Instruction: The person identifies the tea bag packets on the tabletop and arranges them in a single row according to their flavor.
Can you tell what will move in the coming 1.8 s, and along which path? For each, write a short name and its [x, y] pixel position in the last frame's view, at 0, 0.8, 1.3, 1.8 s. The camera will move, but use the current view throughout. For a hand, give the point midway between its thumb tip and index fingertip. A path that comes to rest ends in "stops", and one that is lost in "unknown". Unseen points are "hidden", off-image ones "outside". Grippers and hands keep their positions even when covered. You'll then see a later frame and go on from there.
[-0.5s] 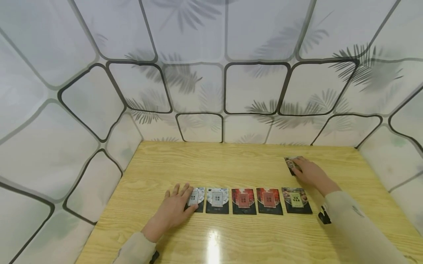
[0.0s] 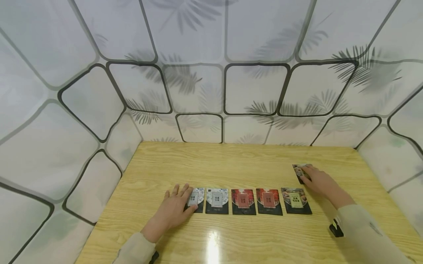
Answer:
dark tea bag packet with yellow-green label: [305, 174] [314, 183] [316, 190] hidden
right hand: [301, 173] [309, 181] [311, 188] unknown

